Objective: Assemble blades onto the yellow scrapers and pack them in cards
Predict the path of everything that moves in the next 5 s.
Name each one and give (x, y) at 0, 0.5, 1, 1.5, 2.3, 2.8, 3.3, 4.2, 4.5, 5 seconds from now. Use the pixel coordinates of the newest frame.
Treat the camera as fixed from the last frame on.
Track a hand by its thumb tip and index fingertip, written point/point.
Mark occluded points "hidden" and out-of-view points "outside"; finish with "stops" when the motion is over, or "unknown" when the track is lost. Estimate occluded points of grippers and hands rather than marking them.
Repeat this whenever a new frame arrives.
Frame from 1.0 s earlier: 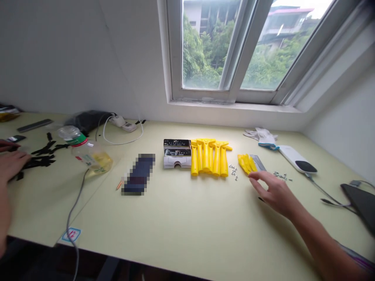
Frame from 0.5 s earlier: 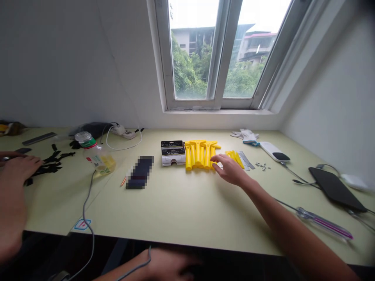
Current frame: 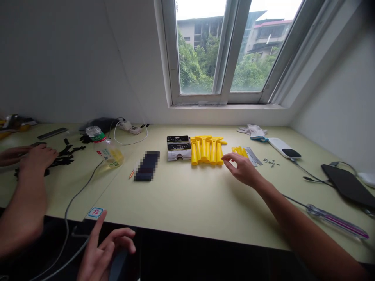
yellow scraper handle: (194, 151) (194, 151) (194, 151) (195, 150) (193, 164) (195, 168) (196, 170) (202, 179) (203, 184) (208, 179)
metal scraper blade: hidden hidden hidden hidden hidden (252, 156) (253, 151) (226, 153) (227, 163) (223, 153)
left hand: (112, 238)/(112, 213) (184, 204)/(181, 183) (175, 145)/(176, 140) (198, 163)/(202, 158) (200, 159)/(196, 156) (206, 164)/(199, 160) (207, 166)/(200, 161) (208, 167)/(205, 164) (209, 171)/(205, 168) (216, 163)/(213, 159)
right hand: (225, 162)/(222, 161) (221, 166)/(219, 167) (217, 159)/(215, 159) (200, 148)/(205, 144) (231, 147)/(230, 150) (253, 158)/(256, 161) (253, 150)/(257, 149) (229, 156)/(228, 150) (230, 167)/(231, 157) (229, 156)/(227, 149)

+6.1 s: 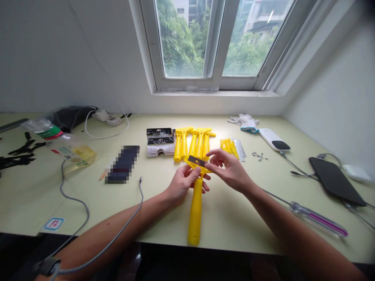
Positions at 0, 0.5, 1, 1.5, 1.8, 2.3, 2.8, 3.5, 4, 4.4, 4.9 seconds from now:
yellow scraper handle: (197, 199) (197, 203) (195, 204) (193, 204) (186, 202) (185, 203) (183, 199) stops
yellow plastic clamp plate: hidden hidden hidden hidden hidden hidden hidden hidden (227, 148) (226, 146) (232, 138)
left hand: (201, 168)/(205, 168) (203, 173)/(207, 172) (204, 175)/(208, 175) (203, 172)/(207, 175) (198, 166)/(201, 174) (200, 167)/(201, 175) (196, 163)/(196, 172) stops
right hand: (207, 164)/(207, 158) (206, 166)/(205, 160) (206, 169)/(203, 162) (204, 171)/(203, 171) (210, 162)/(205, 167) (205, 172)/(203, 173) (236, 146)/(232, 146) (252, 155)/(249, 152) (226, 154)/(225, 149) (227, 153)/(226, 149) (245, 139)/(240, 131)

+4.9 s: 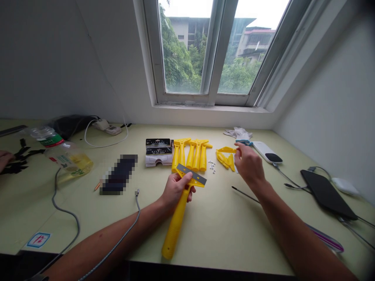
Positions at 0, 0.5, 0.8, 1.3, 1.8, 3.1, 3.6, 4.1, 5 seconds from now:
yellow scraper handle: (180, 208) (180, 208) (180, 209) (181, 209) (185, 208) (184, 211) (179, 206) (178, 204) (267, 135)
metal scraper blade: (192, 174) (192, 174) (192, 174) (193, 174) (197, 175) (199, 176) (196, 172) (192, 170) (281, 77)
yellow plastic clamp plate: (227, 150) (203, 169) (207, 163) (217, 169) (205, 165) (199, 182) (194, 177) (191, 175) (281, 88)
long screwdriver with purple handle: (307, 228) (307, 228) (307, 228) (307, 228) (307, 228) (307, 228) (307, 228) (288, 212) (292, 223)
left hand: (192, 172)/(193, 181) (193, 172)/(194, 180) (193, 172)/(194, 181) (193, 171)/(194, 180) (192, 177)/(197, 181) (198, 178)/(199, 186) (194, 174)/(192, 181) (191, 171)/(190, 178) (288, 79)/(275, 102)
right hand: (239, 151)/(235, 143) (210, 168)/(206, 168) (212, 171)/(207, 159) (217, 170)/(211, 155) (210, 170)/(207, 163) (200, 175)/(200, 180) (226, 175)/(225, 175) (263, 192)/(263, 193) unknown

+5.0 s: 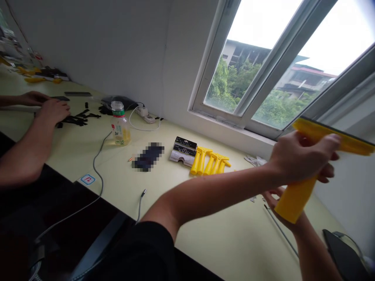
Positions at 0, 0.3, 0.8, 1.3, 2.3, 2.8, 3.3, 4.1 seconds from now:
yellow scraper handle: (308, 172) (214, 199) (206, 196) (204, 202) (206, 211) (206, 213) (205, 207) (202, 197)
metal scraper blade: (337, 130) (247, 164) (224, 167) (220, 177) (227, 187) stops
yellow plastic clamp plate: (334, 139) (243, 171) (221, 171) (218, 181) (225, 191) stops
left hand: (344, 135)/(323, 148) (249, 169)/(240, 176) (224, 172)/(219, 177) (222, 179)/(216, 184) (229, 192)/(222, 195) (230, 193)/(223, 196) (228, 189)/(222, 186) (216, 195)/(221, 183)

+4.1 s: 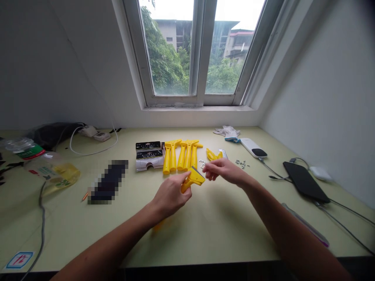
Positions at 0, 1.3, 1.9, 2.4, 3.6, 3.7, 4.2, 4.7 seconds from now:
yellow scraper handle: (176, 197) (174, 188) stops
right hand: (207, 165)/(206, 172) (202, 167)/(198, 165) (192, 178)/(190, 176) (194, 177)/(191, 175) (196, 172)/(198, 175) (196, 172)/(199, 176) (198, 176)/(202, 181) (198, 172)/(199, 176)

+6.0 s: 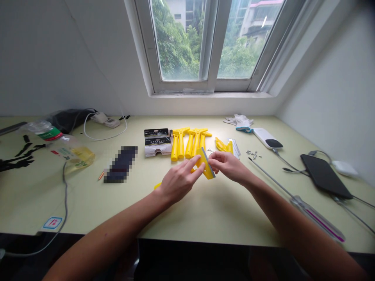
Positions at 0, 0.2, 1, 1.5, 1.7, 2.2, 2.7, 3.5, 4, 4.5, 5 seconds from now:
yellow scraper handle: (182, 175) (180, 175) (180, 177) (179, 177) (178, 177) (179, 177) (179, 178) (184, 184) (185, 185) (183, 186) (178, 183)
metal scraper blade: (208, 162) (207, 162) (193, 145) (192, 144) (193, 144) (195, 146) (195, 146) (199, 151) (201, 153) (199, 154) (191, 150)
small metal screw: hidden hidden hidden hidden hidden hidden (244, 145) (207, 161) (208, 161) (205, 163) (197, 158)
left hand: (194, 171)/(203, 165) (194, 171)/(203, 165) (197, 163)/(195, 152) (193, 159)/(193, 151) (191, 160)/(193, 150) (193, 162)/(195, 153) (195, 163)/(195, 155) (203, 169)/(202, 159) (203, 171)/(203, 160) (204, 174)/(201, 161) (197, 163)/(191, 156)
right hand: (208, 161)/(210, 166) (208, 163)/(211, 169) (253, 151)/(251, 151) (250, 152)/(247, 152) (250, 152)/(248, 152) (252, 153)/(249, 152) (244, 146)/(243, 147) (210, 162)/(210, 162) (209, 161)/(210, 159) (206, 163)/(203, 155) (222, 157)/(218, 146)

